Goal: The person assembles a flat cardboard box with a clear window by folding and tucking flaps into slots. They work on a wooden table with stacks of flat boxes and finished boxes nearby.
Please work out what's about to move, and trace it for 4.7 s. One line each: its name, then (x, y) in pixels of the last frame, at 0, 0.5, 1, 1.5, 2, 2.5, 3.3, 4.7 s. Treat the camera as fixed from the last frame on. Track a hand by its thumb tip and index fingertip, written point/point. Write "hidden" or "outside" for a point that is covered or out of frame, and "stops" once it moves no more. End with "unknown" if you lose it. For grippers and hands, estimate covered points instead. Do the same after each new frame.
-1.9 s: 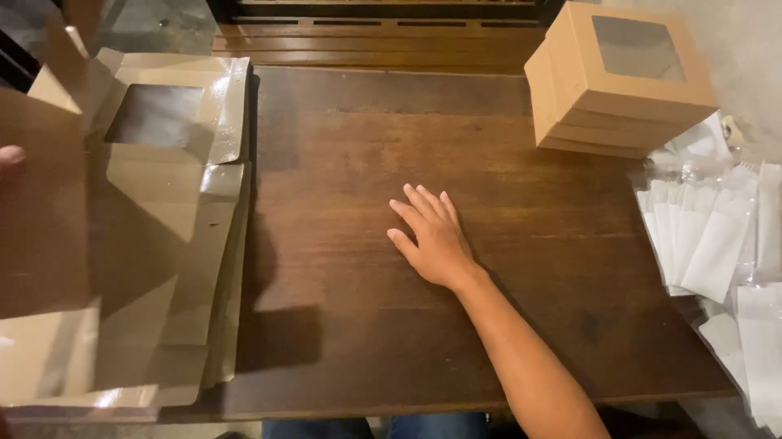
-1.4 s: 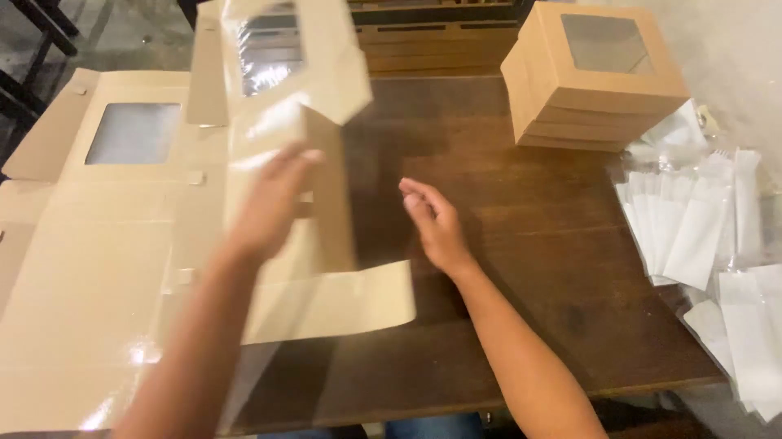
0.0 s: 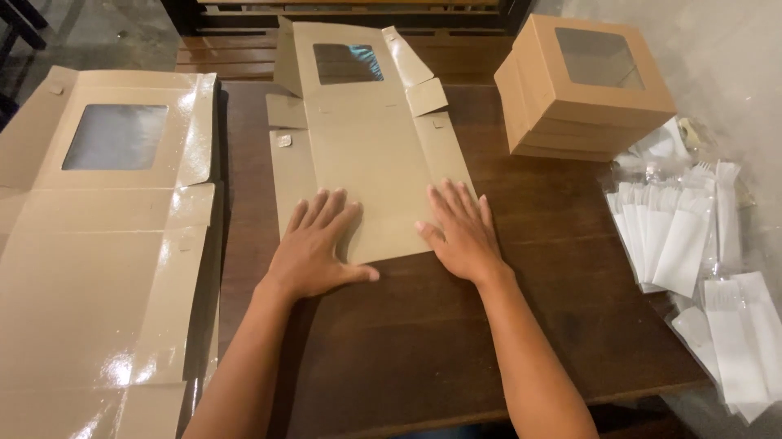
left hand: (380, 270)/(357, 205) (364, 250)/(355, 221) (310, 242)/(326, 228) (319, 218)/(298, 190) (329, 224)/(314, 212) (319, 217)/(311, 214) (318, 217)/(312, 215) (381, 261)/(380, 233)
right hand: (419, 224)/(429, 191) (427, 257)/(433, 210) (455, 211)/(452, 214) (452, 205)/(464, 180) (400, 237)/(397, 232) (320, 265)/(322, 248) (425, 246)/(424, 239) (452, 235)/(449, 224)

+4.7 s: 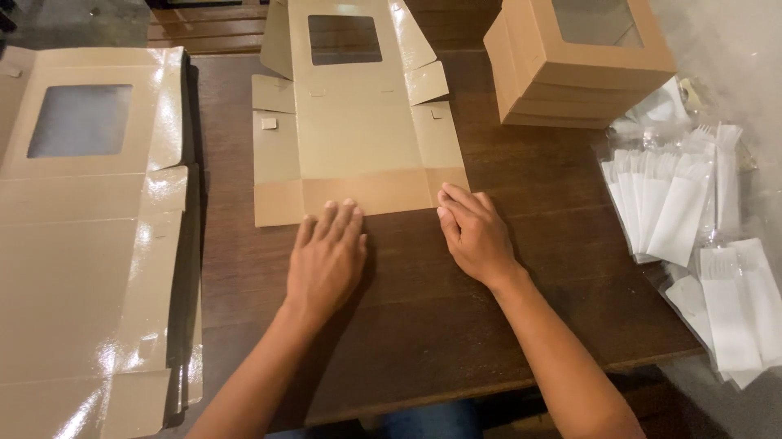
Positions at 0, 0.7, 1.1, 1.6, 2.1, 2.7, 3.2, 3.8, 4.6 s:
flat cardboard box blank with window: (353, 112) (353, 111) (347, 109) (347, 110) (352, 111) (372, 124) (374, 148) (369, 179) (368, 174)
left hand: (366, 241)/(364, 212) (293, 221)/(294, 203) (284, 224)/(295, 201) (295, 225)/(294, 200) (333, 227)/(298, 193) (306, 239)/(308, 185) (313, 229)/(316, 207) (281, 217)/(287, 242) (267, 176)/(278, 196)
right hand: (438, 211)/(435, 200) (412, 225)/(414, 203) (301, 260)/(302, 219) (402, 227)/(395, 210) (428, 209)/(462, 168) (495, 185)/(493, 163) (527, 194)/(508, 180) (494, 203)/(495, 189) (471, 189)/(479, 199)

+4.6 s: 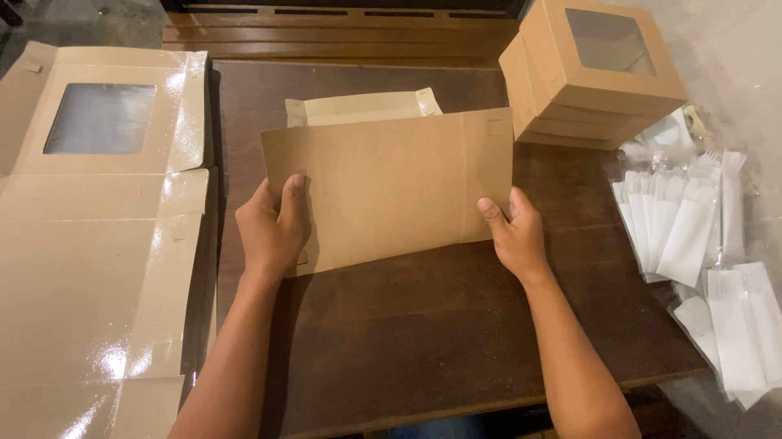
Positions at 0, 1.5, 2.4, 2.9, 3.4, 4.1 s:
flat cardboard box blank with window: (389, 183) (387, 192) (385, 198) stops
left hand: (291, 181)/(299, 201) (337, 212)/(339, 186) (331, 210)/(333, 187) (332, 210)/(333, 187) (324, 211)/(331, 190) (333, 215)/(336, 193)
right hand: (487, 202)/(494, 213) (371, 254)/(362, 225) (417, 271)/(411, 239) (439, 260)/(448, 231) (323, 303)/(333, 264) (456, 262)/(458, 237)

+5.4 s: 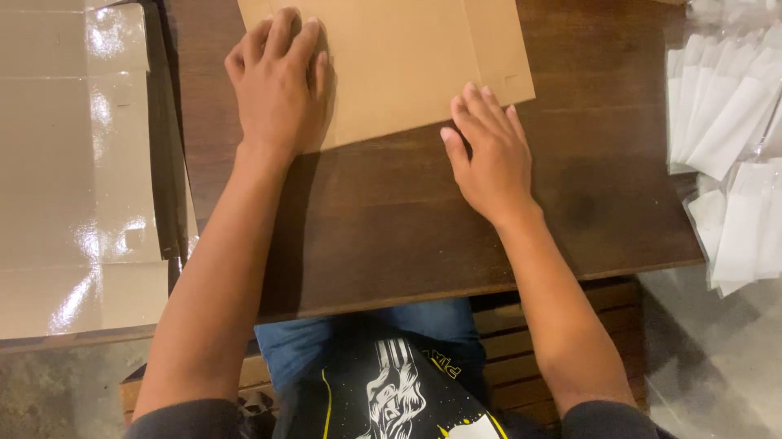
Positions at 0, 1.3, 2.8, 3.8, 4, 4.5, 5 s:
flat cardboard box blank with window: (385, 46) (389, 18) (390, 16) (386, 16) (385, 11) stops
left hand: (317, 58)/(317, 31) (330, 67)/(318, 24) (400, 149)/(393, 97) (317, 122)/(324, 94) (317, 122)/(324, 95) (318, 125)/(325, 95) (395, 138)/(385, 91)
right hand: (448, 131)/(451, 100) (421, 114)/(412, 100) (499, 94)/(491, 72) (388, 127)/(384, 102) (337, 146)/(330, 118) (439, 108)/(432, 93) (505, 83)/(502, 66)

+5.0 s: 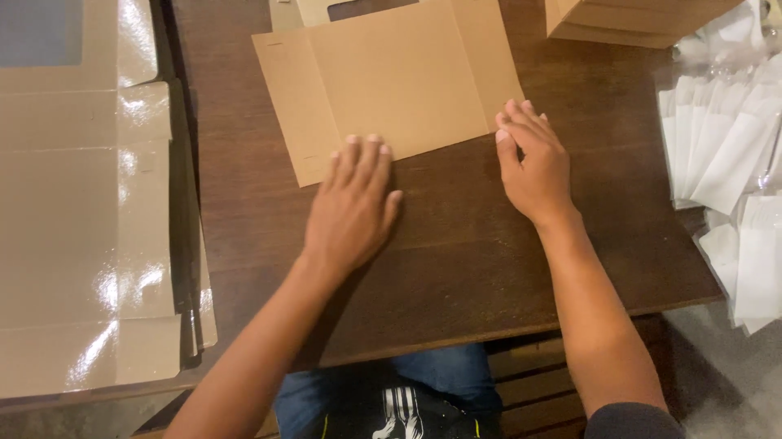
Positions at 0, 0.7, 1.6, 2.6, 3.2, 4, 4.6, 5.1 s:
flat cardboard box blank with window: (386, 76) (383, 81) (391, 74) (393, 163) (370, 112) (361, 75) (364, 61) (381, 55)
left hand: (398, 190)/(387, 148) (468, 174)/(470, 132) (393, 71)/(367, 14) (457, 234)/(456, 193) (448, 155)/(433, 82) (367, 198)/(374, 162) (356, 152)/(341, 152) (341, 147)/(326, 128)
right hand: (501, 134)/(497, 118) (497, 134)/(495, 117) (497, 139)/(496, 118) (290, 123)/(290, 69) (342, 217)/(331, 187) (424, 168)/(423, 153) (444, 126)/(466, 132) (454, 122)/(484, 104)

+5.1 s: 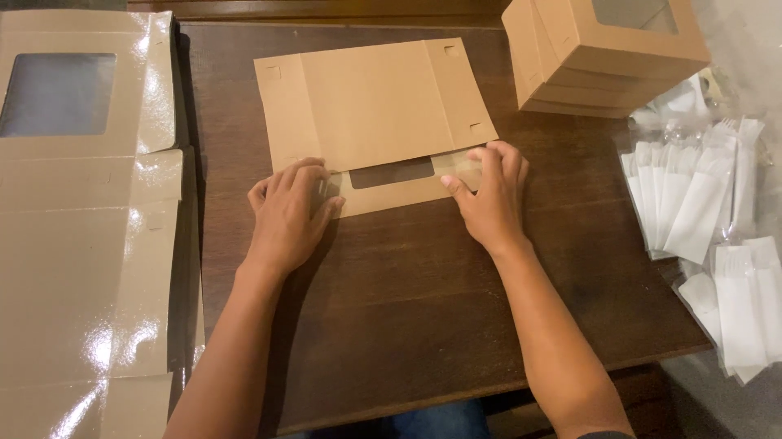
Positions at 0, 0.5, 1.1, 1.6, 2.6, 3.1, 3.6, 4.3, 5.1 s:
left hand: (339, 203)/(326, 186) (340, 202)/(330, 179) (329, 195)/(329, 183) (330, 196)/(332, 183) (456, 235)/(457, 194) (453, 230)/(452, 191) (351, 246)/(353, 208) (317, 236)/(318, 211) (315, 237)/(321, 216)
right hand: (443, 180)/(470, 165) (388, 219)/(393, 209) (323, 240)/(331, 232) (411, 216)/(414, 209) (474, 195)/(468, 169) (460, 200)/(460, 181) (456, 199)/(460, 186) (339, 235)/(344, 219) (454, 203)/(454, 198)

